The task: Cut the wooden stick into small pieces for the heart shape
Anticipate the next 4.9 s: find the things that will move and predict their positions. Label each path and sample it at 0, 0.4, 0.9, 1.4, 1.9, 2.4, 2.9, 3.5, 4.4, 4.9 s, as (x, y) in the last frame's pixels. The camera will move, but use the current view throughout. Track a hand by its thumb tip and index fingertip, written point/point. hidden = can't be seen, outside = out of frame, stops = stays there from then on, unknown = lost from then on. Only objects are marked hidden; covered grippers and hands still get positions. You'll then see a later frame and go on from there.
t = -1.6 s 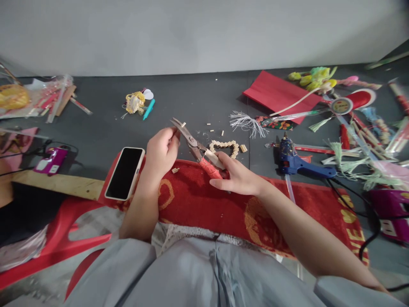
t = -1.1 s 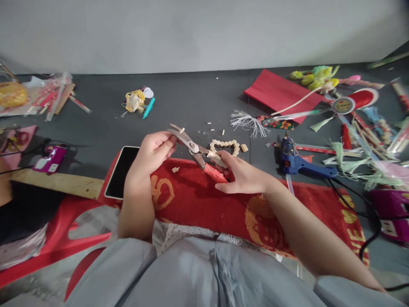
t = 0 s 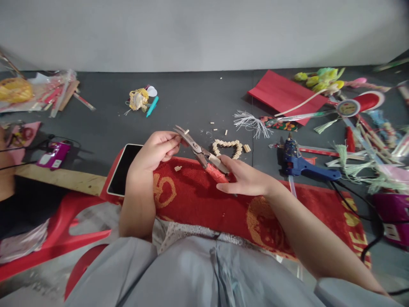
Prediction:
red-handled pruning shears: (203, 154) (203, 153) (214, 142) (214, 146) (217, 152) (213, 154) (213, 152) (210, 149) (207, 157) (208, 152)
thin wooden stick: (180, 135) (181, 133) (186, 114) (187, 114) (189, 124) (182, 133) (182, 130) (188, 126) stops
left hand: (185, 139)/(185, 147) (183, 135)/(179, 149) (205, 150)/(204, 149) (221, 166)/(222, 146) (228, 182)/(227, 152) (230, 183)/(226, 155) (230, 181)/(224, 148) (186, 144)/(191, 132) (181, 135)/(187, 140) (185, 134)/(190, 130)
right hand: (215, 186)/(220, 173) (209, 181)/(217, 168) (209, 169)/(212, 152) (204, 177)/(209, 151) (206, 181)/(211, 161) (208, 180)/(213, 167) (209, 177)/(210, 157) (214, 165)/(220, 157) (217, 166)/(217, 165) (205, 181)/(218, 166)

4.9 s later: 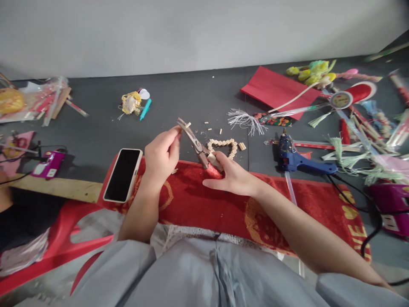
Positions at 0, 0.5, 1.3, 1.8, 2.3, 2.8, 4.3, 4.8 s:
red-handled pruning shears: (202, 153) (202, 153) (205, 150) (203, 149) (206, 149) (205, 152) (196, 159) (198, 157)
thin wooden stick: (181, 129) (181, 128) (178, 128) (174, 128) (176, 125) (172, 132) (180, 133) (181, 130)
left hand: (177, 136)/(183, 132) (177, 136)/(182, 129) (219, 165)/(215, 154) (218, 169)/(215, 154) (226, 181)/(221, 153) (225, 180)/(223, 156) (172, 138)/(181, 141) (173, 138)/(183, 143)
right hand: (201, 183)/(213, 167) (201, 176)/(218, 169) (203, 178)/(205, 162) (204, 181)/(203, 161) (203, 181)/(204, 167) (204, 181)/(207, 170) (208, 177)/(215, 172) (208, 167)/(211, 171)

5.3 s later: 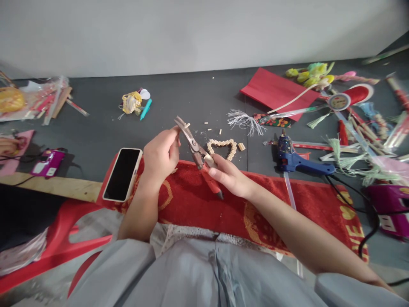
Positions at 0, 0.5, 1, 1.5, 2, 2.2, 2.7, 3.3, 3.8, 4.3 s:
red-handled pruning shears: (199, 154) (199, 154) (199, 152) (209, 147) (208, 148) (208, 148) (207, 150) (211, 150) (206, 153) (203, 155)
thin wooden stick: (180, 129) (181, 129) (181, 127) (185, 119) (182, 123) (181, 126) (179, 128) (185, 121) (191, 123) (187, 126)
left hand: (173, 139)/(183, 138) (173, 139)/(183, 133) (175, 137)/(182, 128) (216, 166)/(213, 155) (222, 178)/(218, 153) (224, 181)/(220, 155) (222, 180)/(219, 156) (209, 161)/(204, 149) (186, 128)/(187, 130) (184, 129)/(185, 134)
right hand: (202, 170)/(215, 170) (199, 183)/(214, 169) (199, 177)/(216, 170) (202, 173)/(211, 165) (202, 181)/(203, 163) (202, 182)/(204, 164) (203, 180)/(207, 167) (202, 175)/(210, 165) (198, 180)/(206, 169) (199, 183)/(207, 172)

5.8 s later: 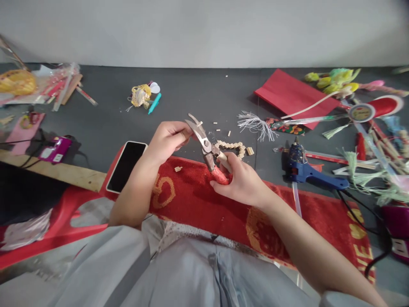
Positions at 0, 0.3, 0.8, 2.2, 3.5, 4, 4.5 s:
red-handled pruning shears: (211, 153) (210, 154) (225, 144) (219, 148) (213, 148) stops
thin wooden stick: (192, 127) (193, 129) (204, 112) (203, 120) (193, 121) stops
left hand: (193, 128)/(192, 141) (195, 128)/(194, 139) (225, 167)/(220, 151) (220, 186)/(229, 162) (230, 179)/(225, 159) (230, 175)/(225, 158) (230, 171)/(225, 159)
right hand: (213, 181)/(223, 168) (207, 181)/(225, 174) (204, 173)/(213, 163) (201, 181)/(208, 167) (199, 183)/(209, 170) (197, 181)/(206, 166) (199, 178)/(206, 165)

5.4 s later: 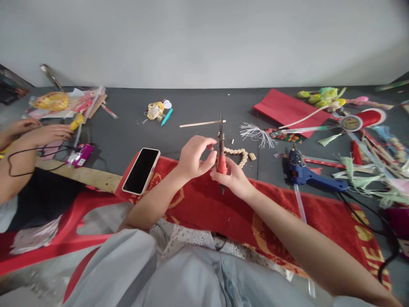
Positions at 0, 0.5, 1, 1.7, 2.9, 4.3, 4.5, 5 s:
thin wooden stick: (203, 124) (205, 130) (204, 130) (203, 131) (203, 132) (207, 128) (208, 125) (201, 128)
left hand: (214, 151)/(217, 145) (200, 137)/(204, 131) (197, 138)/(202, 133) (195, 138)/(203, 137) (195, 140)/(206, 135) (205, 140)/(205, 128) (215, 152)/(212, 152) (227, 168)/(230, 153)

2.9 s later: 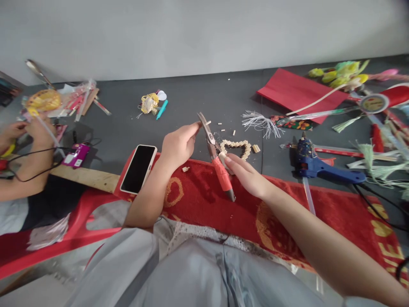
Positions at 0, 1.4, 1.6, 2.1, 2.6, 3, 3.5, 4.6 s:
red-handled pruning shears: (215, 153) (222, 146) (226, 144) (221, 145) (219, 147) (220, 148) (218, 147) (218, 152)
thin wooden stick: (200, 125) (203, 121) (204, 117) (197, 121) (194, 125) (194, 125) (192, 130) (203, 127)
left hand: (191, 135)/(203, 128) (202, 134)/(201, 121) (213, 148)/(210, 147) (226, 165)/(230, 147) (228, 162)/(226, 151) (232, 173)/(229, 150) (235, 170)/(228, 151) (200, 131)/(201, 133)
right hand: (220, 158)/(224, 170) (216, 165)/(229, 165) (218, 163)/(230, 163) (215, 172)/(219, 160) (212, 177)/(216, 159) (213, 178)/(216, 156) (215, 176)/(215, 150) (213, 178)/(223, 171)

